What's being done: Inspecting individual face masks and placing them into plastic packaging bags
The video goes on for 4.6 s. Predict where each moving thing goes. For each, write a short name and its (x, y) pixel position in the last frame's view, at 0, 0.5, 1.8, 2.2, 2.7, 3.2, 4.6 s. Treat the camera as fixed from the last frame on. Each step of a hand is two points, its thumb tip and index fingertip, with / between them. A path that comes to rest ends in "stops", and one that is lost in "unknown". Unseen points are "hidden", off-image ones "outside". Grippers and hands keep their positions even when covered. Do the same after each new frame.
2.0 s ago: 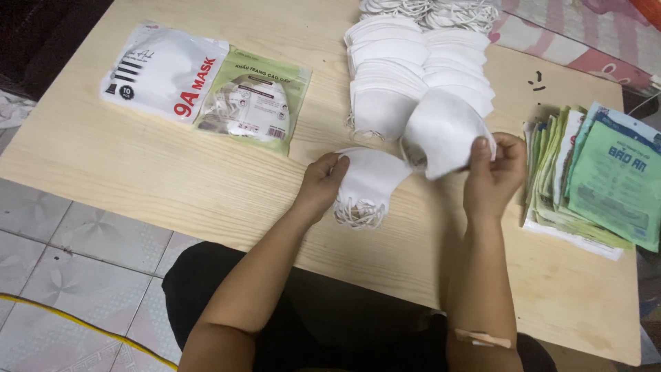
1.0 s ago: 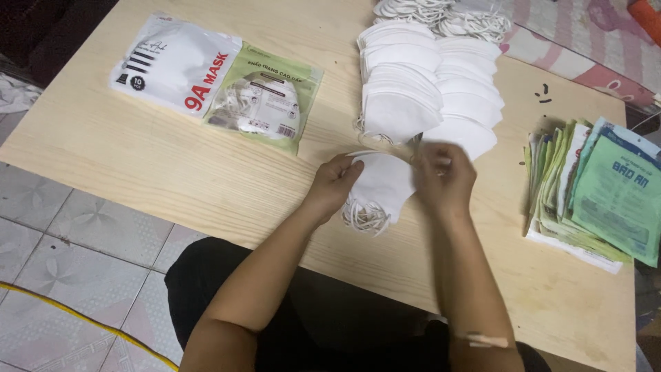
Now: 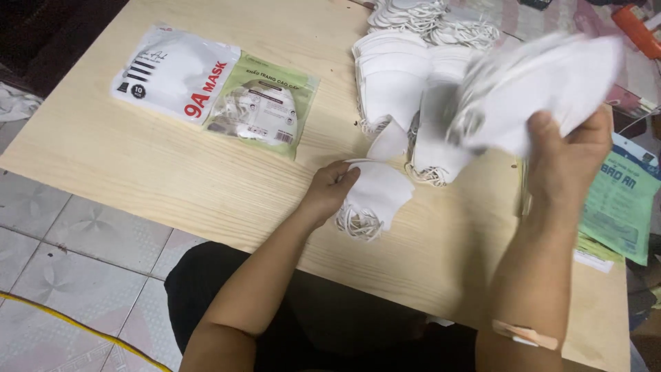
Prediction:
stack of white face masks: (372, 198) (373, 200) (366, 211) (380, 193) (379, 187) (368, 193) (373, 198)
bundle of white face masks: (537, 91) (473, 158) stops
white face mask: (388, 143) (388, 143) (386, 208) (387, 187) (382, 181) hidden hidden
white face mask: hidden hidden (465, 183) (445, 185) (462, 174) (410, 193) (389, 197)
left hand: (356, 170)/(363, 172) (361, 169)/(365, 169) (371, 176)/(377, 174) (372, 163)/(377, 160) (363, 161)/(366, 154) (365, 164)/(374, 162) (369, 170)/(377, 167)
right hand: (539, 112)/(566, 113) (419, 149)/(417, 119) (384, 182)/(385, 171) (456, 181)/(475, 156) (491, 171)/(505, 171) (439, 177)/(448, 172) (414, 180)/(419, 179)

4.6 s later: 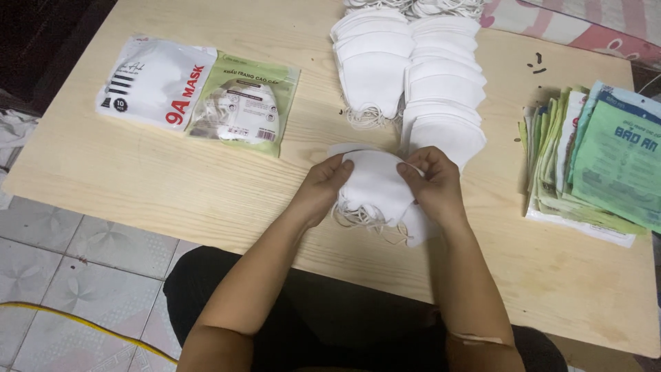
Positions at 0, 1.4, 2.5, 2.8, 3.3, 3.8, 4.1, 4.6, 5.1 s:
white face mask: (418, 224) (394, 205) (379, 177) (377, 177) (376, 178) hidden hidden hidden hidden
white face mask: (446, 139) (446, 139) (438, 149) (441, 150) (456, 145) (382, 185) (379, 181) (376, 177) hidden
white face mask: hidden hidden hidden hidden hidden (446, 135) (446, 135) (442, 143) (420, 161)
left hand: (352, 160)/(363, 155) (369, 175)/(381, 163) (349, 161)/(362, 153) (351, 169)/(361, 161) (350, 173)/(361, 164) (351, 156)/(360, 157) (355, 162)/(361, 160) (351, 163)/(355, 156) (344, 156)/(352, 150)
right hand: (402, 165)/(408, 163) (403, 186)/(406, 179) (454, 151)/(477, 133) (463, 147)/(479, 144) (493, 139)/(507, 140) (404, 166)/(411, 156) (431, 150)/(441, 138) (467, 143)/(482, 141) (458, 153)/(465, 147)

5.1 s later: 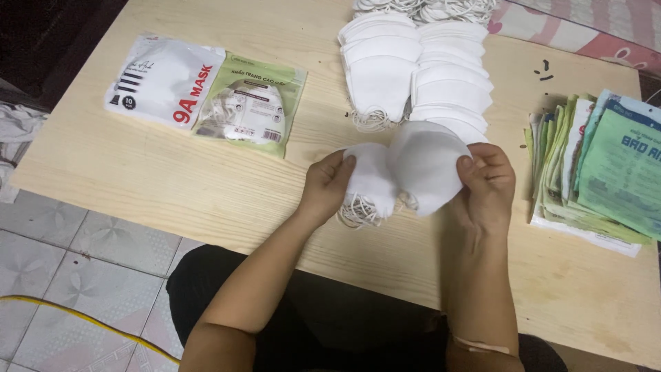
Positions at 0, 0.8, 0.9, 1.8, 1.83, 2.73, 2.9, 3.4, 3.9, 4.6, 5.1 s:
white face mask: (427, 165) (388, 181) (387, 181) (385, 183) (385, 183) (380, 179) (380, 179) (380, 180) (381, 181) hidden hidden
white face mask: hidden (454, 140) (454, 140) (454, 140) (454, 140) (448, 148) (448, 149) (465, 144) (480, 185) (385, 174) (385, 183)
left hand: (350, 159)/(359, 153) (351, 157)/(364, 156) (356, 157)/(369, 154) (361, 161)/(372, 158) (361, 162)/(371, 158) (352, 158)/(361, 149) (352, 157)/(361, 149) (351, 164)/(363, 154) (352, 160)/(362, 155) stops
right hand: (465, 158)/(472, 152) (416, 163)/(424, 155) (414, 163)/(422, 156) (413, 163)/(417, 160) (414, 163)/(417, 160) (457, 156)/(492, 130) (459, 158)/(492, 133) (506, 146)/(523, 147) (456, 159)/(460, 145) (417, 160)/(419, 153) (419, 165)/(422, 157)

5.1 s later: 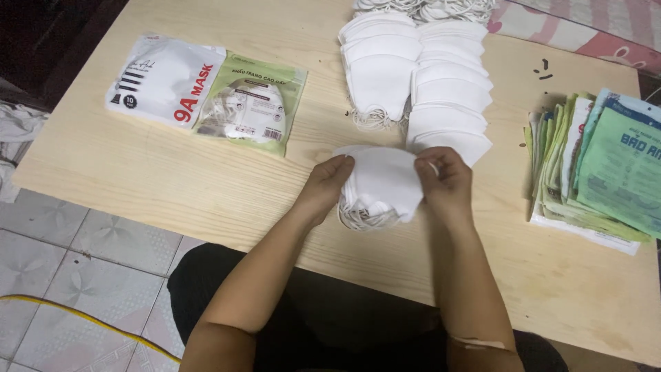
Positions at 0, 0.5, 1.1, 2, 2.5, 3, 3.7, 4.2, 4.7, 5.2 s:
white face mask: (454, 145) (444, 153) (459, 140) (404, 169) (390, 182) (426, 175) (379, 185) (384, 185) stops
left hand: (351, 157)/(362, 159) (358, 163)/(361, 155) (354, 174)/(364, 166) (356, 164)/(358, 162) (348, 160)/(361, 155) (355, 165)/(362, 166) stops
right hand: (418, 164)/(422, 156) (454, 153)/(482, 128) (493, 145)/(506, 144) (435, 157)/(442, 150) (426, 163)/(429, 157) (460, 156)/(463, 153) (404, 167)/(407, 161) (415, 202)/(424, 178) (449, 171)/(451, 159) (457, 132)/(454, 130)

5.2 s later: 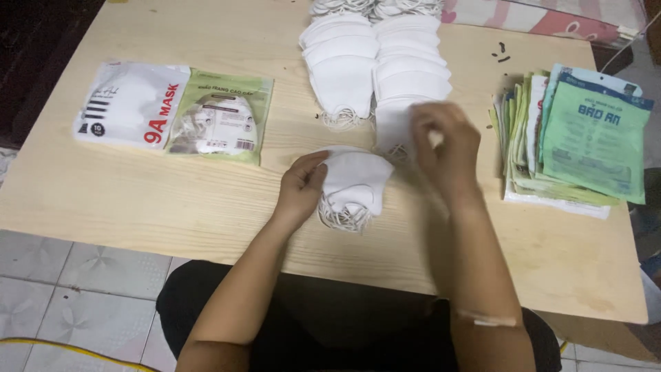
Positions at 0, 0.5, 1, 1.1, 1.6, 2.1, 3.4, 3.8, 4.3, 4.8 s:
stack of white face masks: (352, 189) (354, 191) (348, 191) (342, 193) (347, 194) (353, 191) (350, 190) (348, 194) (349, 202) (339, 194)
white face mask: (399, 128) (403, 130) (415, 171) (384, 178) (355, 185) (361, 183) (355, 184) hidden hidden hidden
white face mask: hidden hidden hidden hidden (409, 126) (406, 127) (418, 188) (358, 184) (330, 156) (268, 131)
left hand: (324, 166)/(330, 160) (329, 168)/(335, 160) (324, 164)/(332, 157) (324, 162)/(333, 156) (330, 168)/(331, 156) (330, 168)/(333, 156) (328, 165)/(334, 159) (322, 161)/(332, 157) (290, 151)/(294, 141) (221, 138)/(226, 124)
right hand: (414, 123)/(410, 122) (418, 131)/(434, 104) (436, 154)/(449, 141) (402, 164)/(409, 150) (376, 166)/(378, 161) (419, 138)/(436, 110) (427, 164)/(426, 152) (373, 163)/(374, 158) (376, 153)/(378, 144) (340, 194)/(346, 152)

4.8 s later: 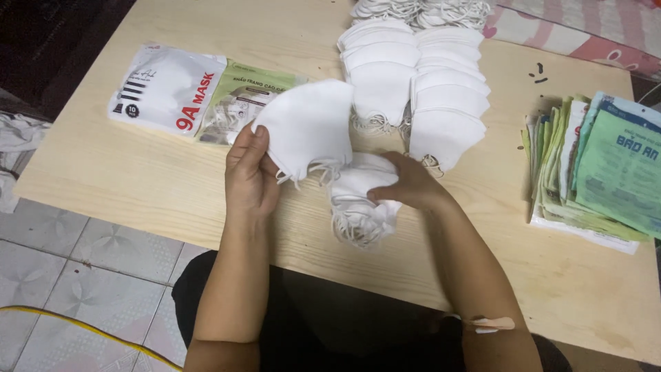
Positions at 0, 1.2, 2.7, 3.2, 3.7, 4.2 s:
stack of white face masks: (365, 196) (389, 114) stops
white face mask: (307, 126) (377, 197) (363, 204) (365, 198) (367, 204) (374, 203)
white face mask: hidden (380, 132) (388, 192) (411, 191) (384, 204) (388, 201)
left hand: (261, 128)/(266, 115) (359, 174)/(367, 169) (361, 174)/(369, 169) (361, 175)/(370, 168) (367, 177)/(375, 169) (369, 181)/(374, 171)
right hand: (367, 197)/(376, 156) (396, 132)/(393, 107) (403, 183)/(401, 169) (430, 171)/(430, 164) (392, 183)/(393, 177) (415, 146)/(424, 132)

